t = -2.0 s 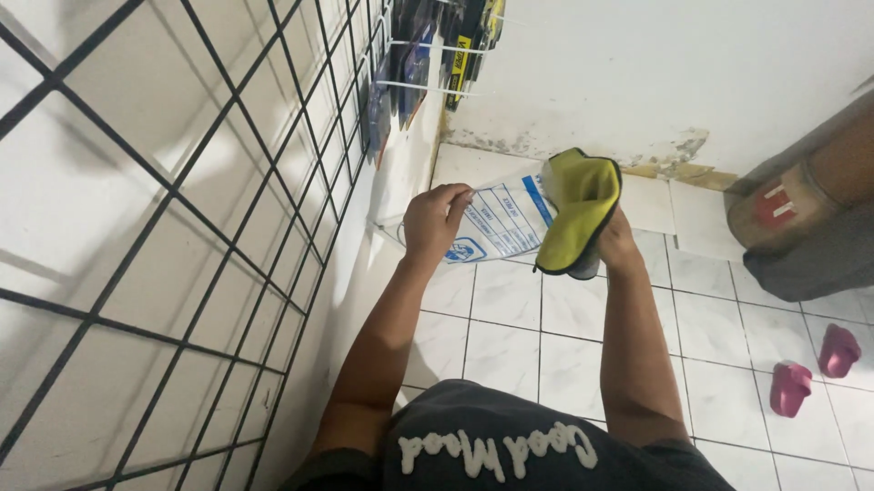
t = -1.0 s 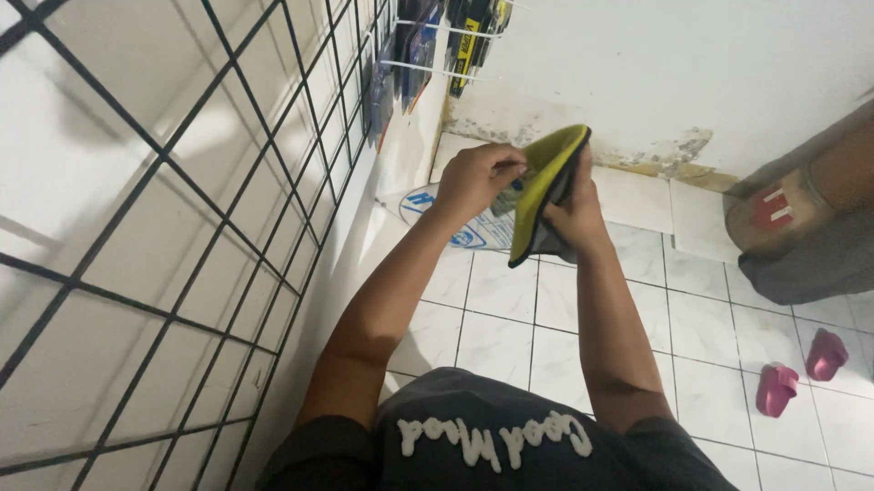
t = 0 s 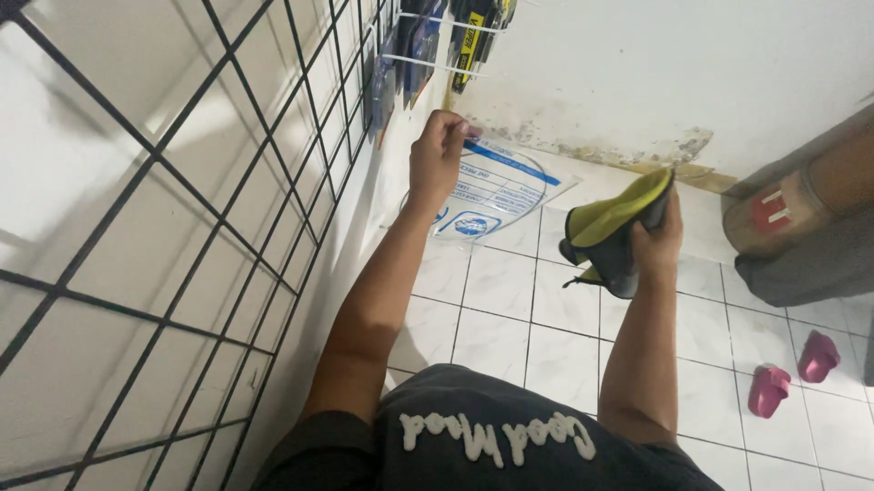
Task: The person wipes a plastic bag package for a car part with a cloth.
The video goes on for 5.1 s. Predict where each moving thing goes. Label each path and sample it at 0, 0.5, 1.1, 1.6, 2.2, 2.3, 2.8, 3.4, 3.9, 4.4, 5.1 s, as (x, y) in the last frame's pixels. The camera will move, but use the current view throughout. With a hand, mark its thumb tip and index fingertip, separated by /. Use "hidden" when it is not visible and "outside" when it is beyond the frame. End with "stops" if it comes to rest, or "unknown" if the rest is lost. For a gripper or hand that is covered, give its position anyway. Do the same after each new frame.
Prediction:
clear plastic clutch cable package with blue print: (481, 188) (456, 205) (468, 203) (470, 187) (469, 190) (466, 193) (440, 225) (461, 195) (464, 190) (431, 195) (463, 196)
yellow and gray microfiber cloth: (615, 229) (509, 188) (537, 216) (576, 209) (530, 190) (523, 198) (508, 212) (515, 222) (562, 240) (505, 197) (533, 239)
left hand: (468, 126)/(466, 128) (494, 162)/(497, 155) (466, 148)/(466, 146) (415, 134)/(417, 133) (413, 144)/(415, 143) (409, 146)/(408, 140) (507, 166)/(503, 153) (482, 130)/(478, 130) (454, 125)/(452, 123) (509, 159)/(509, 151) (453, 134)/(453, 131)
right hand: (629, 221)/(650, 177) (513, 195)/(556, 138) (553, 184)/(544, 173) (604, 192)/(603, 176) (560, 156)/(557, 138) (558, 157)/(551, 146) (520, 182)/(513, 171) (539, 199)/(528, 189) (583, 222)/(581, 208) (528, 176)/(536, 139) (549, 217)/(546, 207)

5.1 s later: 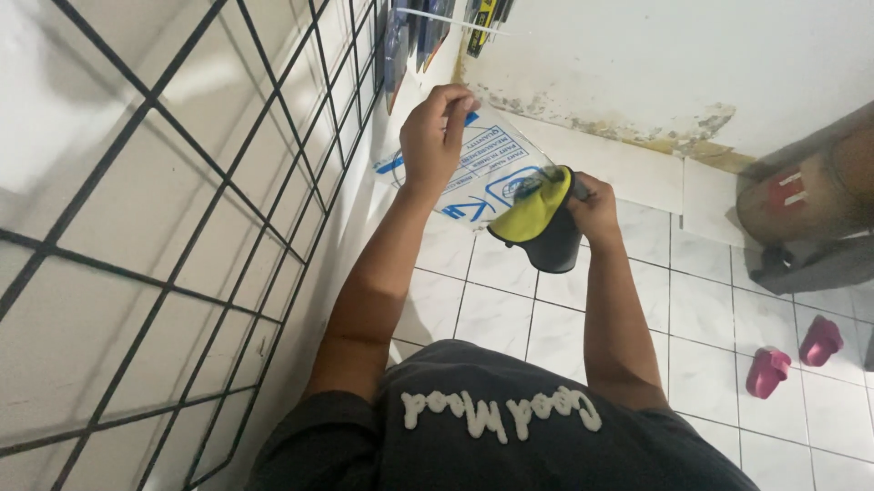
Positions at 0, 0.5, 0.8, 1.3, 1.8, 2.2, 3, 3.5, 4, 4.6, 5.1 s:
clear plastic clutch cable package with blue print: (475, 166) (480, 190) (465, 194) (481, 176) (477, 188) (457, 200) (468, 201) (482, 191) (490, 184) (496, 190) (513, 147)
yellow and gray microfiber cloth: (544, 215) (565, 207) (554, 197) (594, 179) (555, 172) (539, 181) (545, 196) (568, 208) (572, 206) (565, 205) (554, 182)
left hand: (469, 98)/(469, 95) (503, 151)/(511, 121) (499, 161)/(501, 156) (489, 143)/(488, 137) (493, 140)/(494, 134) (538, 143)/(533, 130) (524, 121)/(523, 117) (491, 104)/(492, 101) (483, 106)/(485, 104) (464, 94)/(468, 90) (501, 125)/(472, 108)
right hand: (562, 193)/(560, 182) (579, 183)/(569, 164) (576, 177)/(568, 159) (605, 165)/(622, 131) (571, 158)/(578, 107) (547, 162)/(545, 124) (553, 170)/(551, 160) (585, 183)/(584, 173) (600, 180)/(600, 169) (598, 164)/(600, 152) (587, 174)/(595, 159)

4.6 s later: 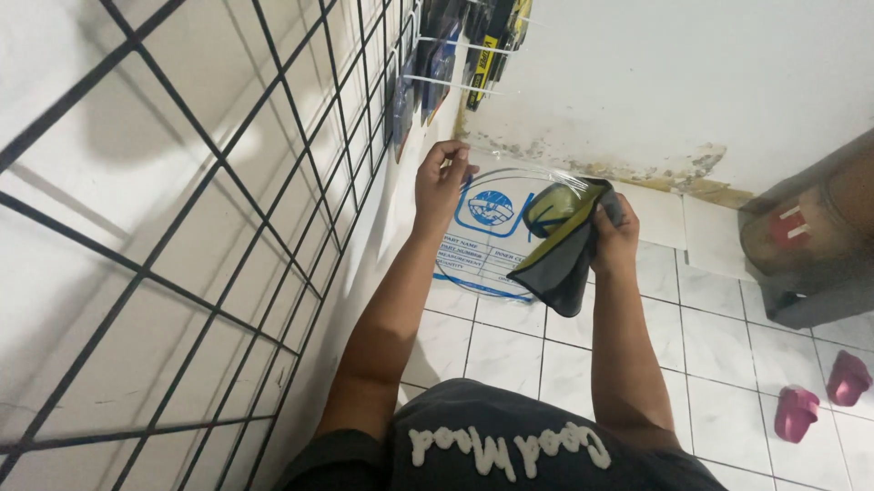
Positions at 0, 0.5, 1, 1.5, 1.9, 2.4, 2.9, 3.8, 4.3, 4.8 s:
clear plastic clutch cable package with blue print: (498, 235) (512, 195) (506, 200) (510, 199) (510, 188) (528, 184) (530, 162) (523, 184) (518, 184) (524, 170)
yellow and gray microfiber cloth: (565, 245) (553, 225) (553, 255) (564, 266) (544, 214) (536, 248) (528, 235) (531, 233) (542, 233) (539, 237)
left hand: (464, 151)/(467, 147) (500, 177)/(472, 162) (505, 197)/(485, 164) (486, 208)/(475, 160) (486, 211)/(485, 159) (493, 231)/(505, 176) (485, 220)/(499, 151) (488, 239)/(499, 176) (489, 240)/(499, 167) (484, 233)/(495, 163)
right hand: (593, 207)/(594, 195) (583, 216)/(589, 202) (539, 262)/(527, 249) (607, 245)/(610, 229) (579, 220)/(570, 174) (512, 208)/(514, 173) (506, 241)/(499, 209) (521, 188)/(521, 155) (564, 153)/(558, 128) (543, 203)/(538, 176)

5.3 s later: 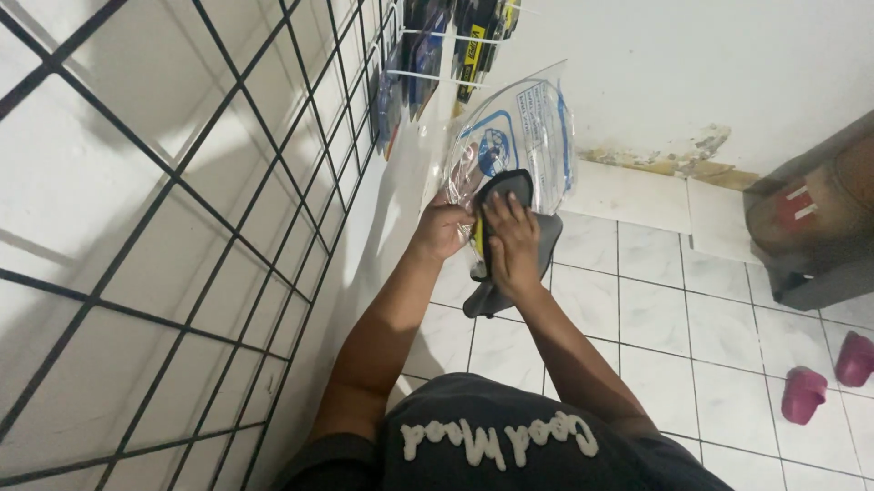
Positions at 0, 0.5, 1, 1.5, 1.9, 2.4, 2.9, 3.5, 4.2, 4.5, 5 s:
clear plastic clutch cable package with blue print: (512, 150) (508, 140) (527, 155) (503, 163) (509, 170) (517, 173) (506, 142) (500, 144) (515, 189) (505, 211) (511, 215)
yellow and gray microfiber cloth: (511, 239) (495, 265) (524, 241) (523, 267) (539, 224) (512, 269) (502, 276) (496, 283) (550, 239) (567, 196) (553, 216)
left hand: (468, 220)/(474, 153) (461, 218)/(462, 148) (477, 229)/(483, 166) (470, 234)/(476, 170) (475, 238)/(483, 171) (478, 240)/(489, 194) (467, 231)/(465, 158) (465, 227)/(455, 159) (468, 261)/(475, 192) (473, 267)/(488, 204) (478, 265)/(496, 198)
right hand: (491, 234)/(484, 204) (503, 257)/(494, 231) (529, 223)/(525, 193) (547, 187)/(545, 164) (559, 180)/(553, 159) (546, 221)/(542, 202) (517, 253)/(516, 226) (503, 263)/(499, 235) (566, 197)/(568, 171) (556, 185)/(552, 151) (549, 178)/(547, 145)

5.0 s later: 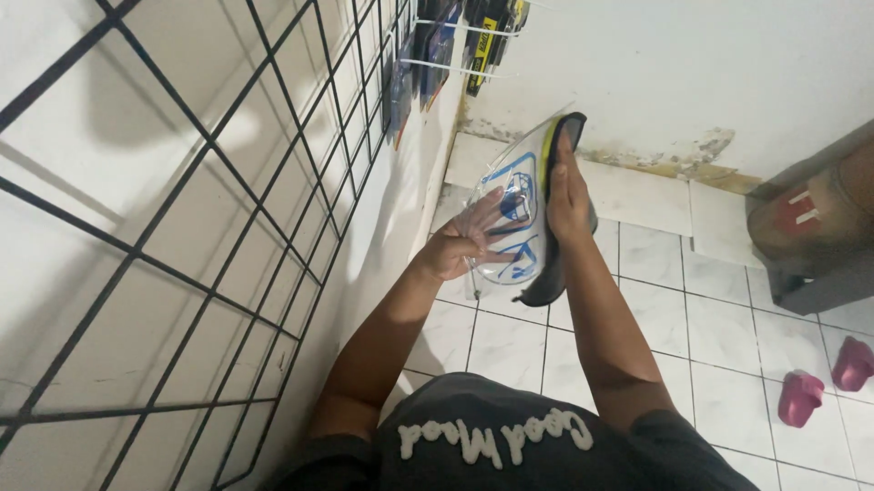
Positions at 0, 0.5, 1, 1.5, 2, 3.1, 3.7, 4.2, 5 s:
clear plastic clutch cable package with blue print: (516, 205) (502, 188) (529, 187) (524, 159) (523, 156) (531, 161) (538, 159) (533, 149) (497, 171)
yellow and gray microfiber cloth: (559, 207) (505, 280) (525, 241) (549, 230) (561, 242) (537, 203) (543, 211) (531, 203) (536, 223)
left hand: (482, 255)/(502, 187) (487, 235)/(504, 172) (494, 228)/(533, 199) (484, 217)/(460, 175) (449, 193)/(460, 164) (469, 208)/(482, 180) (473, 214)/(489, 191) (469, 210)/(485, 187) (464, 207)/(485, 179)
right hand: (556, 169)/(555, 136) (538, 200)/(517, 196) (592, 186)/(555, 178) (591, 197)/(587, 174) (594, 207)/(589, 185) (496, 228)/(486, 195) (494, 198)/(489, 156) (476, 191)/(477, 146) (537, 156)/(539, 126)

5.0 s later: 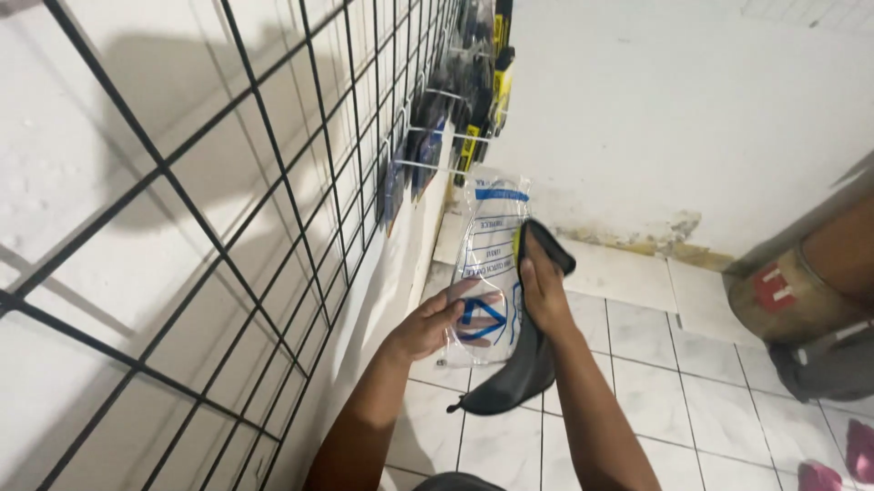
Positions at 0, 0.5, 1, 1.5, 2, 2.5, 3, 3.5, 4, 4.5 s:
clear plastic clutch cable package with blue print: (489, 270) (519, 257) (491, 232) (488, 237) (495, 254) (492, 279) (496, 275) (493, 255) (499, 256) (491, 255)
yellow and gray microfiber cloth: (529, 321) (545, 302) (491, 335) (505, 350) (530, 327) (533, 333) (538, 326) (545, 351) (554, 348) (561, 339)
left hand: (458, 304)/(477, 277) (476, 299)/(494, 276) (441, 279)/(460, 253) (438, 277)/(452, 248) (445, 285)/(456, 256) (447, 288)/(458, 256) (445, 292)/(454, 261) (433, 282)/(438, 253) (444, 296)/(444, 264) (455, 306)/(450, 271)
right hand: (526, 257)/(527, 230) (506, 280)/(510, 246) (472, 358)/(466, 322) (497, 346)/(496, 314) (532, 315)/(533, 289) (534, 321)/(532, 294) (555, 287)/(561, 262) (560, 307)/(552, 292) (576, 301)/(570, 298) (596, 301)/(591, 289)

